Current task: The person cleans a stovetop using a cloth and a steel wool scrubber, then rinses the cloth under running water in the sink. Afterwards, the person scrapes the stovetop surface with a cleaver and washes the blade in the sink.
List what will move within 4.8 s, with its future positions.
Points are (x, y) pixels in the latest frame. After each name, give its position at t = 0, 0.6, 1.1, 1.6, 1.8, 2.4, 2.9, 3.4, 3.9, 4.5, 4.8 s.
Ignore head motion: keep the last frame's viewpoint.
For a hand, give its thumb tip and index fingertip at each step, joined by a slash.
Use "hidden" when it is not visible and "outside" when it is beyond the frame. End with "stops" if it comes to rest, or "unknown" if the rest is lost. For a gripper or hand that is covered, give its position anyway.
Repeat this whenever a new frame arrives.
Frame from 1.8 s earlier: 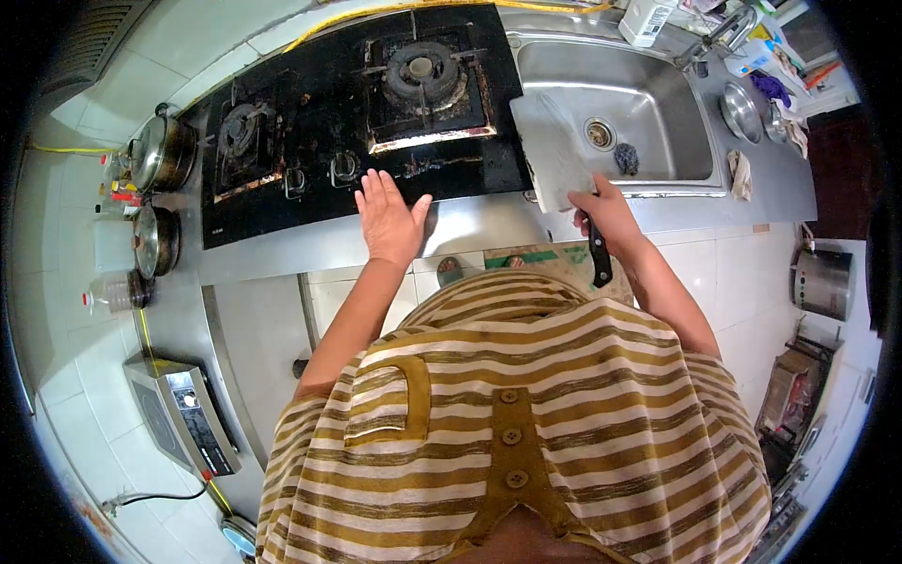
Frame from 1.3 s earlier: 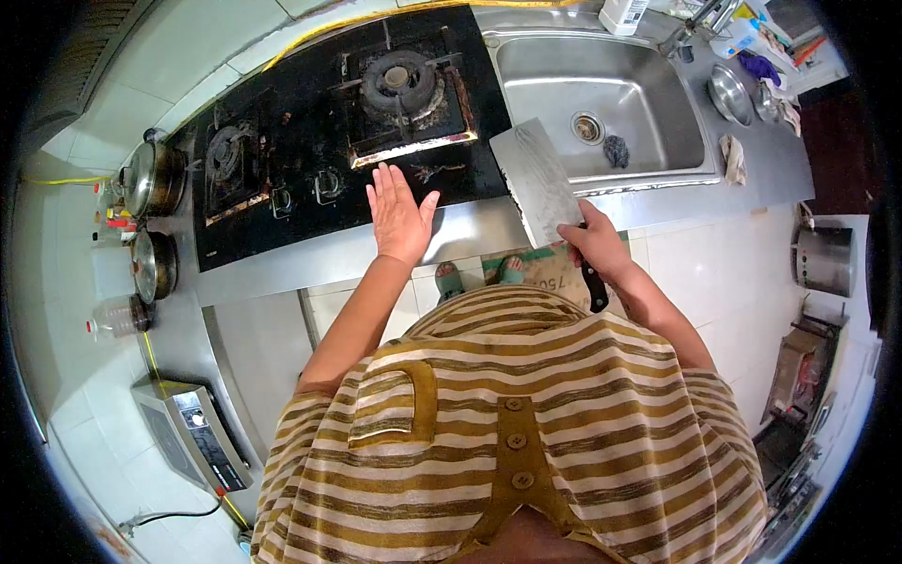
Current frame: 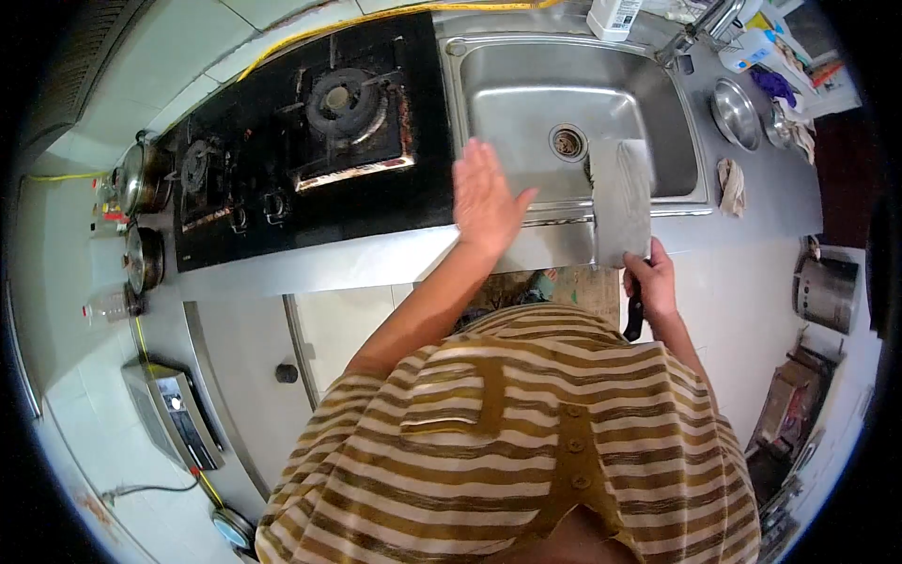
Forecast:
steel cleaver with black handle: (623, 223) (699, 198) (679, 122) (659, 79) (665, 82) (662, 88) (640, 89) (648, 105) (643, 107) (659, 109) (679, 96)
left hand: (526, 191)/(480, 148) (554, 146)/(557, 132) (599, 154)/(602, 146) (606, 153)/(605, 146) (615, 152)/(611, 146) (642, 97)/(625, 78) (675, 119)/(657, 84) (590, 94)/(559, 81) (613, 107)/(587, 92) (654, 103)/(639, 94) (572, 155)/(549, 158)
right hand: (628, 255)/(630, 244) (701, 214)/(699, 211) (695, 148)/(696, 139) (682, 89)/(675, 78) (689, 91)/(684, 82) (680, 94)/(674, 83) (661, 96)/(653, 98) (668, 107)/(669, 110) (661, 111)/(658, 114) (673, 111)/(662, 106) (689, 99)/(680, 95)

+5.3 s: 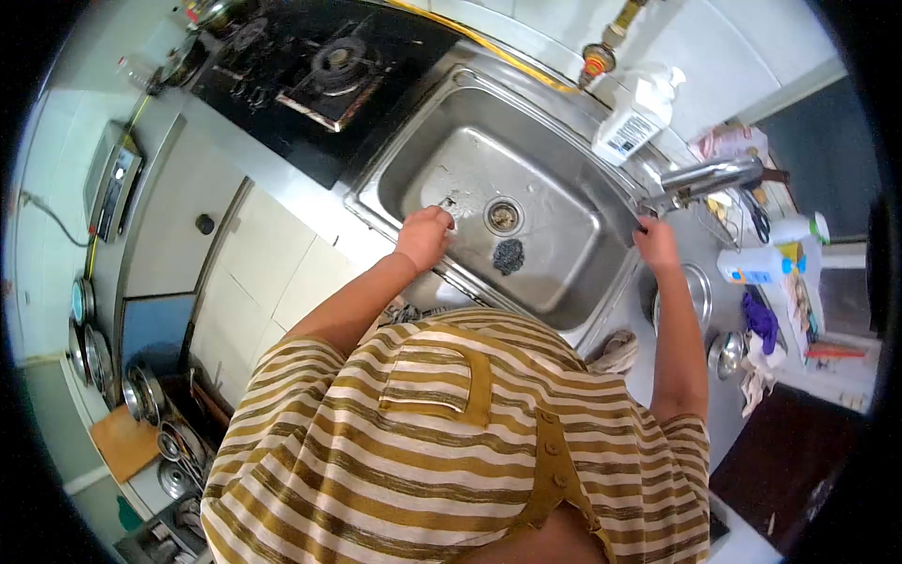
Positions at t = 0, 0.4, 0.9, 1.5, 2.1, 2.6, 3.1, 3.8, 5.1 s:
steel cleaver with black handle: (630, 210) (499, 197) (349, 174) (368, 132) (377, 115) (375, 110) (386, 95) (405, 92) (428, 65)
left hand: (448, 241)/(446, 228) (420, 245)/(423, 188) (299, 192)/(310, 173) (335, 168)/(338, 143) (352, 155)/(351, 132) (353, 151)/(351, 127) (367, 135)/(364, 115) (378, 131)/(377, 109) (401, 99)/(399, 78)
right hand: (636, 235)/(635, 223) (535, 216)/(522, 202) (375, 191)/(359, 174) (403, 121)/(381, 114) (409, 98)/(383, 94) (405, 95)/(384, 91) (417, 83)/(395, 78) (432, 79)/(409, 73) (454, 54)/(432, 50)

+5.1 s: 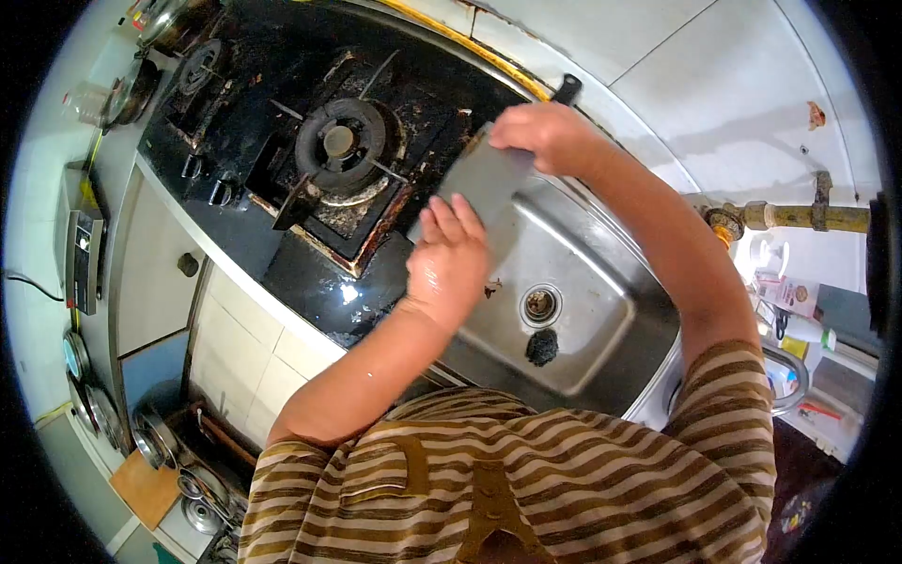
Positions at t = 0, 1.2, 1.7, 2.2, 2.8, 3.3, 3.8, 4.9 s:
steel cleaver with black handle: (490, 173) (477, 196) (550, 375) (574, 398) (549, 278) (514, 183) (519, 208) (506, 235)
left hand: (450, 235)/(447, 196) (442, 259)/(437, 218) (534, 430)/(550, 363) (505, 346)/(498, 315) (403, 371)/(424, 364) (304, 319)/(322, 320) (293, 308)/(309, 301) (441, 190)/(438, 187)
right hand: (528, 151)/(497, 143) (517, 176)/(488, 165) (580, 350)/(565, 347) (625, 390)/(615, 386) (572, 322)/(581, 298) (535, 222)/(543, 214) (539, 250)/(545, 242) (540, 269)/(536, 261)

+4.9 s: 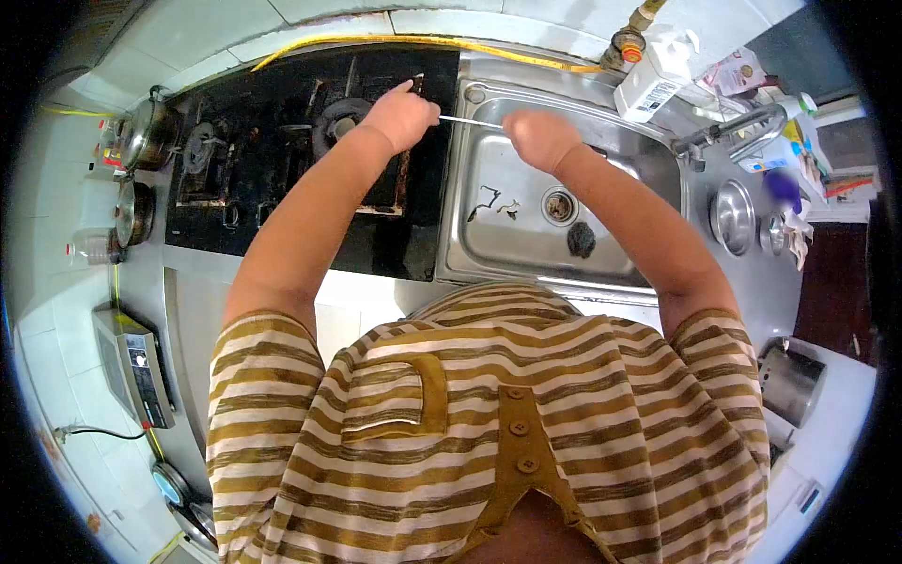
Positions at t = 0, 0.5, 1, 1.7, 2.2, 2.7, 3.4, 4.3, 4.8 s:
steel cleaver with black handle: (486, 125) (507, 144) (499, 158) (489, 159) (491, 158) (482, 190) (490, 243) (579, 230) (620, 226)
left hand: (429, 121)/(426, 123) (448, 136)/(460, 110) (439, 172)/(454, 140) (424, 163)/(434, 153) (412, 156)/(429, 146) (411, 180)/(427, 172) (413, 244)/(424, 219) (502, 251)/(471, 212) (520, 236)/(535, 224)
right hand: (521, 133)/(516, 132) (532, 161)/(533, 159) (530, 160)/(525, 158) (517, 169)/(514, 166) (518, 167)/(511, 162) (515, 202)/(508, 197) (516, 251)/(516, 243) (588, 259)/(590, 258) (628, 255)/(629, 258)

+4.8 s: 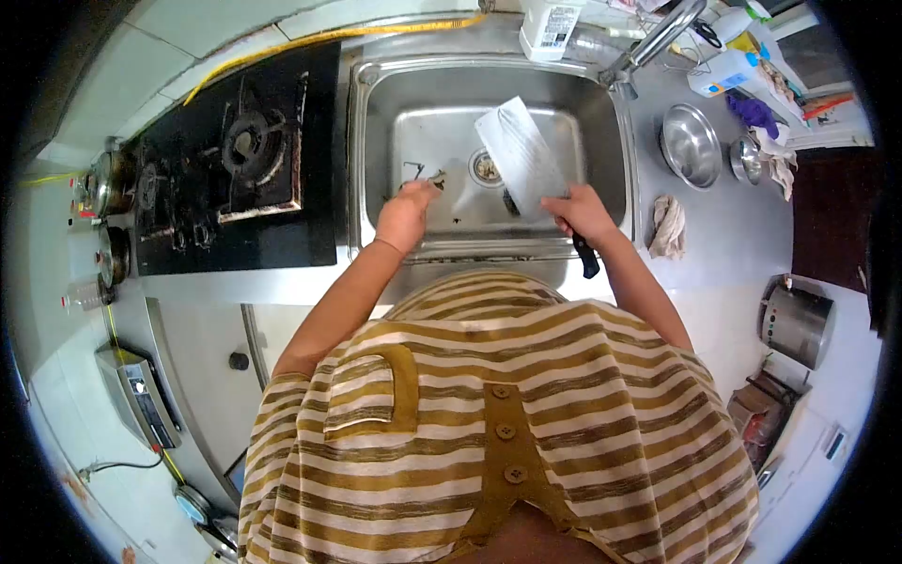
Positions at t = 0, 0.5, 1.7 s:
steel cleaver with black handle: (530, 172) (571, 176) (604, 131)
left hand: (421, 204)/(435, 189) (412, 215)/(418, 195) (503, 168)/(508, 158)
right hand: (544, 203)/(549, 205) (583, 209)/(582, 200) (631, 141)/(625, 130)

